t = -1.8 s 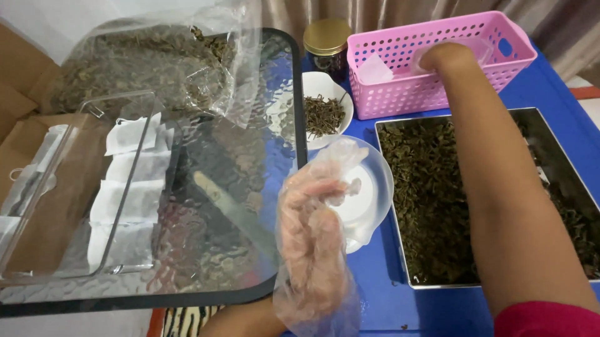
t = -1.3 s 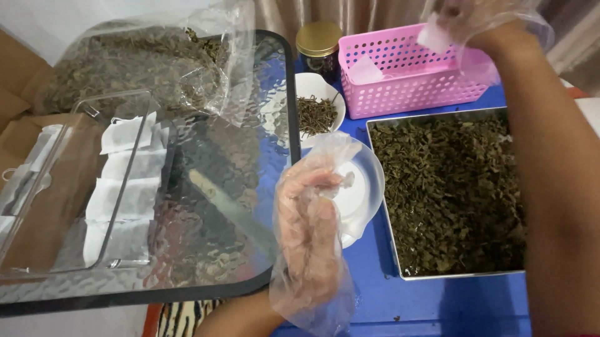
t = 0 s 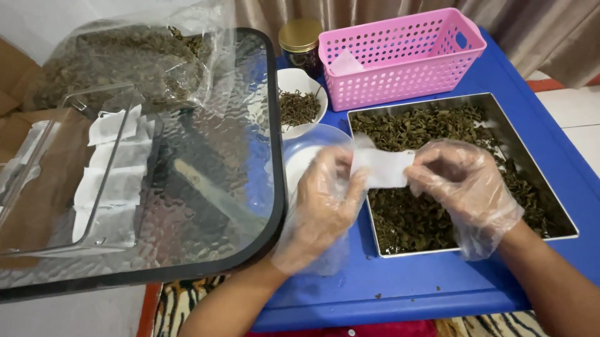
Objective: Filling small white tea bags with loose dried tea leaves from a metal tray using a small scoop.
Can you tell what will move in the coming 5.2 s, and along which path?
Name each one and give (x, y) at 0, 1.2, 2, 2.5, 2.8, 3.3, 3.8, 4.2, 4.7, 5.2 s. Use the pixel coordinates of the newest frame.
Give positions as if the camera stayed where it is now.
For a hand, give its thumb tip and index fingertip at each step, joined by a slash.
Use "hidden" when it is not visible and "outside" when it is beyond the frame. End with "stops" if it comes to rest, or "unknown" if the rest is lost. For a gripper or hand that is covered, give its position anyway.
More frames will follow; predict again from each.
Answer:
small white drawstring tea bag: (384, 168) (393, 161) (399, 167) (392, 163) (382, 162) (395, 183) (394, 191) (383, 195) (389, 201) (388, 192)
left hand: (366, 175)/(355, 166) (381, 188)/(384, 175) (387, 190)/(386, 182) (377, 186)/(378, 186) (383, 187)/(384, 183) (382, 195)/(379, 186) (385, 202)/(391, 162) (380, 203)/(386, 189) (375, 193)/(384, 186) (374, 186)/(385, 156)
right hand: (408, 173)/(410, 173) (391, 192)/(395, 183) (391, 195)/(392, 186) (393, 192)/(394, 178) (395, 188)/(399, 182) (404, 187)/(418, 183) (416, 184)/(405, 178) (411, 198)/(398, 190) (410, 208)/(402, 200) (400, 195)/(398, 188)

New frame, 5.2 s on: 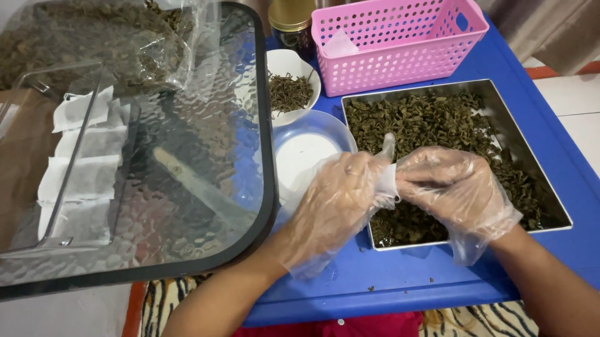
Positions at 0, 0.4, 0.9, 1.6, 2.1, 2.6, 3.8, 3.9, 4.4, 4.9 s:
small white drawstring tea bag: (385, 183) (388, 186) (393, 190) (387, 181) (388, 185) (393, 193) (393, 191) (396, 189) (397, 197) (392, 190)
left hand: (370, 177)/(383, 145) (372, 176)/(378, 184) (376, 185)/(389, 174) (379, 191)/(386, 173) (379, 194)/(391, 174) (363, 212)/(377, 195) (390, 197)/(395, 180) (391, 198)/(395, 186) (410, 217)/(405, 185) (393, 204)/(394, 185)
right hand: (397, 186)/(395, 179) (398, 187)/(395, 184) (418, 182)/(412, 181) (414, 201)/(411, 187) (426, 178)/(423, 176) (435, 178)/(434, 168) (424, 192)/(418, 178) (437, 182)/(423, 176) (422, 190)/(427, 191) (434, 182)/(417, 180)

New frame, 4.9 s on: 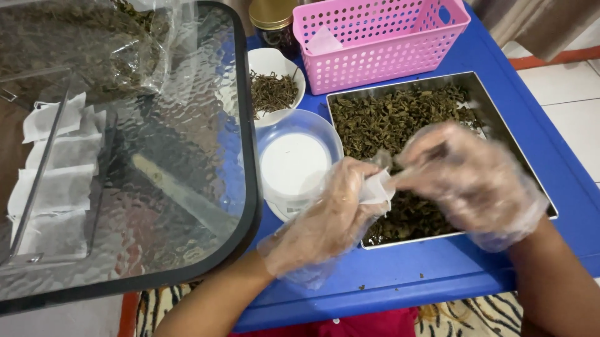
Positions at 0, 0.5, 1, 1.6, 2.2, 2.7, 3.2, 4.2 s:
small white drawstring tea bag: (377, 189) (377, 189) (376, 189) (378, 190) (380, 193) (379, 198) (392, 175) (384, 175)
left hand: (376, 204)/(380, 183) (380, 202)/(374, 166) (363, 195)/(368, 172) (363, 195)/(372, 173) (383, 200)/(376, 176) (384, 212)/(385, 196) (376, 198)/(393, 174) (383, 195)/(378, 178)
right hand: (418, 179)/(400, 179) (407, 203)/(411, 195) (413, 178)/(411, 174) (397, 189)/(390, 181) (415, 183)/(402, 185) (399, 194)/(397, 185) (418, 180)/(416, 165) (405, 181)/(397, 171)

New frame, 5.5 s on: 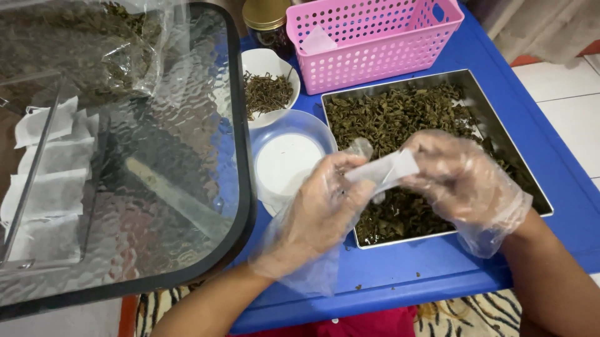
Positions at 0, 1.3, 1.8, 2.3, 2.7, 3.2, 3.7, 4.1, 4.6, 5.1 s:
small white drawstring tea bag: (384, 169) (375, 179) (375, 186) (369, 181) (367, 181) (375, 186) (376, 185) (374, 181) (383, 174) (385, 181)
left hand: (372, 188)/(366, 166) (380, 199)/(367, 160) (369, 197)/(371, 180) (367, 195)/(369, 169) (367, 200)/(362, 172) (371, 200)/(371, 171) (351, 201)/(365, 172) (370, 196)/(368, 176) (376, 199)/(369, 170) (374, 197)/(371, 180)
right hand: (410, 173)/(402, 176) (392, 189)/(386, 173) (409, 181)/(399, 181) (387, 197)/(381, 182) (404, 184)/(412, 190) (404, 188)/(401, 169) (396, 192)/(407, 174) (397, 186)/(389, 175) (401, 191)/(403, 170) (404, 193)/(389, 185)

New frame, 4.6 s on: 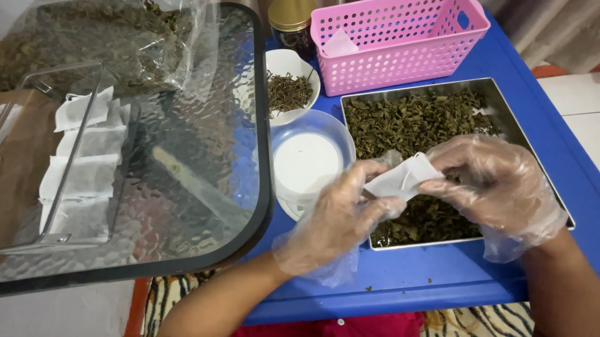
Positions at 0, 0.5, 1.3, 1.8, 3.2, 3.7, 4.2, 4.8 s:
small white drawstring tea bag: (404, 177) (406, 183) (397, 184) (402, 184) (391, 174) stops
left hand: (396, 201)/(389, 172) (394, 199)/(391, 182) (387, 196)/(386, 168) (395, 205)/(393, 159) (380, 194)/(385, 161) stops
right hand: (422, 194)/(425, 173) (424, 196)/(409, 187) (419, 201)/(410, 205) (416, 204)/(400, 189) (433, 172)/(422, 158) (394, 202)/(385, 191) (403, 196)/(389, 181) (395, 205)/(390, 184)

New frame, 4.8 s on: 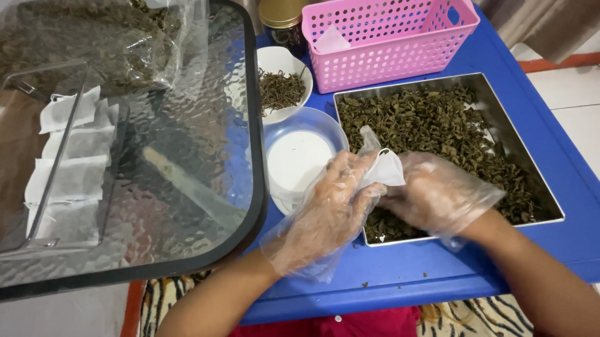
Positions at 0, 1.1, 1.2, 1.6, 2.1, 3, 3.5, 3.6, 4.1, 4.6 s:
small white drawstring tea bag: (384, 169) (390, 176) (391, 176) (385, 168) (386, 164) (386, 168) (388, 169) (387, 175) (382, 175) (374, 161)
left hand: (376, 190)/(376, 154) (376, 188)/(380, 151) (377, 190)/(380, 150) (373, 184)/(372, 146) (371, 187)/(372, 143) (380, 184)/(379, 168) (379, 184)/(378, 167) (383, 188)/(380, 169) (388, 192)/(381, 173) (375, 175)/(377, 168)
right hand: (388, 200)/(383, 179) (410, 176)/(408, 162) (411, 178)/(409, 165) (416, 169)/(408, 149) (415, 159)/(408, 152) (401, 187)/(397, 169) (408, 183)/(401, 167) (409, 184)/(403, 172) (403, 186)/(401, 172) (423, 161)/(420, 156)

